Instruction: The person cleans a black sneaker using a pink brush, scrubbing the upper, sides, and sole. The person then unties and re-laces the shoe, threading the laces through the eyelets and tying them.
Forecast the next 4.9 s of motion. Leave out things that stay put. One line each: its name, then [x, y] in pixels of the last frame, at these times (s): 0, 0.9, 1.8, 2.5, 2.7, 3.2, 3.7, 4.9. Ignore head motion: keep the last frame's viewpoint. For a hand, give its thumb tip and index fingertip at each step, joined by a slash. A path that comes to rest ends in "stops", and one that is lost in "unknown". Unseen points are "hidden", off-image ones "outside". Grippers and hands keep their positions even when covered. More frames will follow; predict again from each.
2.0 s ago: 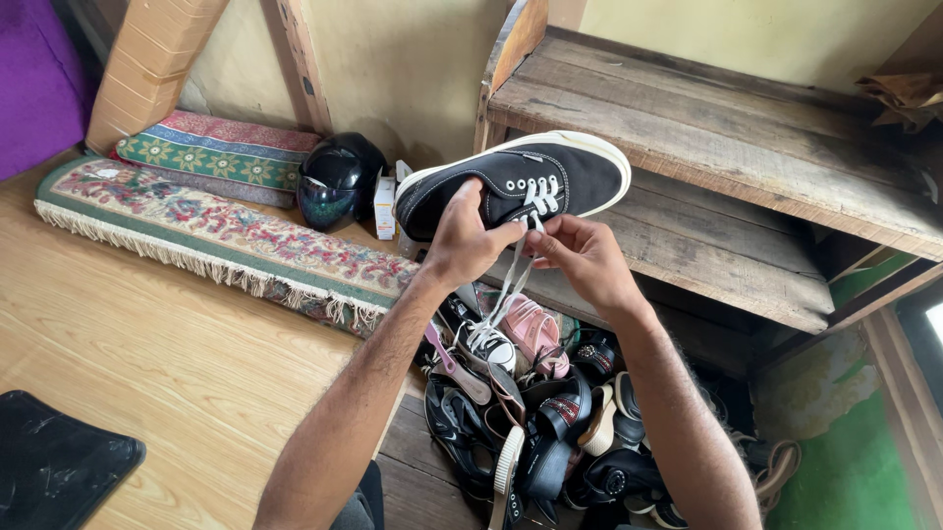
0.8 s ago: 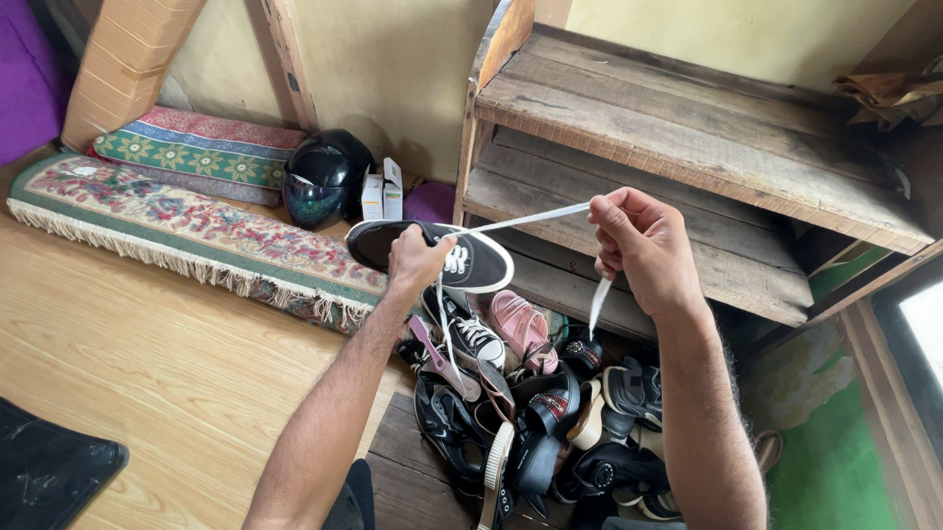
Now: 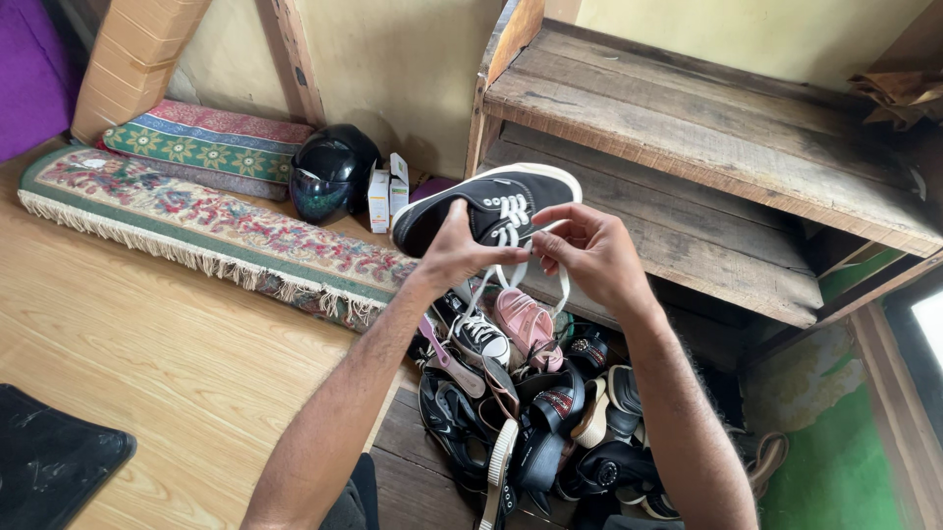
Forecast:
black sneaker with white sole: [486, 211] [480, 217] [516, 194] [535, 187] [543, 191] [531, 190] [526, 189] [493, 197]
white shoelace: [523, 240] [523, 222] [528, 238] [542, 250] [541, 264] [540, 259] [538, 252] [515, 254]
left hand: [522, 256]/[488, 203] [502, 229]/[482, 220] [510, 200]/[507, 194] [519, 194]/[526, 195] [515, 194]/[526, 190] [520, 208]/[529, 209] [530, 218]/[536, 220] [513, 216]/[521, 231]
right hand: [539, 236]/[535, 225] [606, 212]/[586, 198] [541, 228]/[539, 220] [544, 208]/[550, 202] [548, 205]/[553, 201] [549, 210]/[555, 205] [551, 215]/[549, 211] [549, 221]/[561, 206]

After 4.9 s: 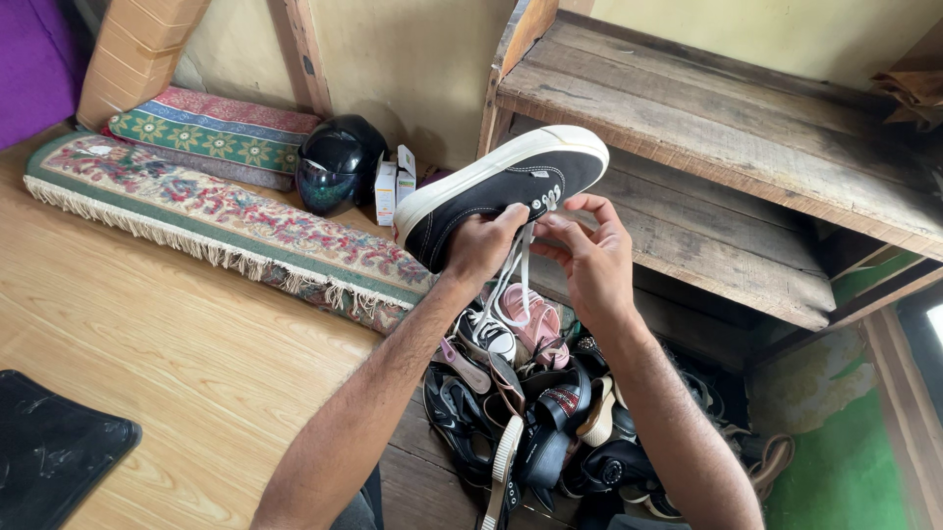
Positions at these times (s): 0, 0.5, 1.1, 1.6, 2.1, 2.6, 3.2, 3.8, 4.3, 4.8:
black sneaker with white sole: [501, 191] [500, 200] [527, 279] [519, 324] [501, 331] [490, 319] [486, 327] [489, 300] [476, 255] [483, 252]
white shoelace: [523, 250] [521, 260] [531, 270] [533, 289] [531, 294] [489, 323] [515, 284] [495, 301] [497, 275] [507, 258]
left hand: [521, 211]/[529, 227] [532, 223]/[533, 241] [526, 238]/[518, 254] [542, 284]/[501, 293] [525, 307]/[497, 303] [511, 293]/[481, 288] [517, 294]/[481, 300] [500, 258]/[481, 273] [494, 225]/[488, 244] [494, 224]/[493, 237]
right hand: [558, 217]/[571, 202] [543, 227]/[540, 217] [577, 205]/[576, 207] [634, 191]/[628, 191] [585, 203]/[588, 201] [516, 295]/[516, 288] [581, 202]/[568, 210] [549, 224]/[559, 220] [496, 269]/[512, 269] [514, 252]/[527, 259]

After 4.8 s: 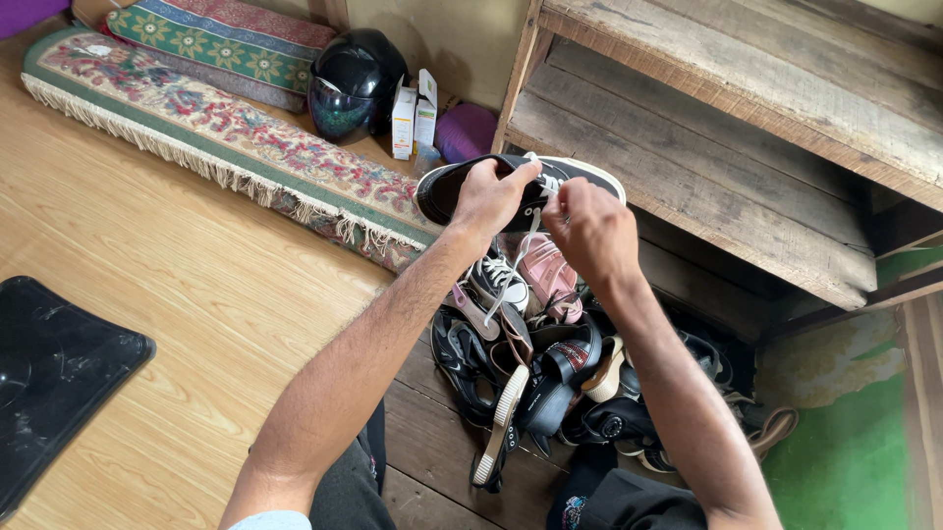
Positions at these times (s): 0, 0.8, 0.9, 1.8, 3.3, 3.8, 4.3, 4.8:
black sneaker with white sole: [519, 194] [533, 226] [534, 230] [545, 235] [612, 167] [616, 179] [588, 223] [590, 227]
white shoelace: [542, 203] [546, 227] [546, 231] [546, 235] [601, 179] [597, 196] [562, 225] [577, 241]
left hand: [536, 164]/[531, 179] [547, 177]/[543, 201] [551, 185]/[541, 206] [559, 195]/[547, 205] [568, 211]/[563, 208] [564, 178]/[560, 151] [504, 116]/[489, 111] [492, 145]/[473, 130]
right hand: [551, 198]/[565, 206] [559, 200]/[554, 186] [561, 199]/[558, 188] [584, 177]/[599, 159] [684, 156]/[696, 147] [682, 166]/[696, 150] [650, 194]/[659, 178] [659, 194]/[654, 181]

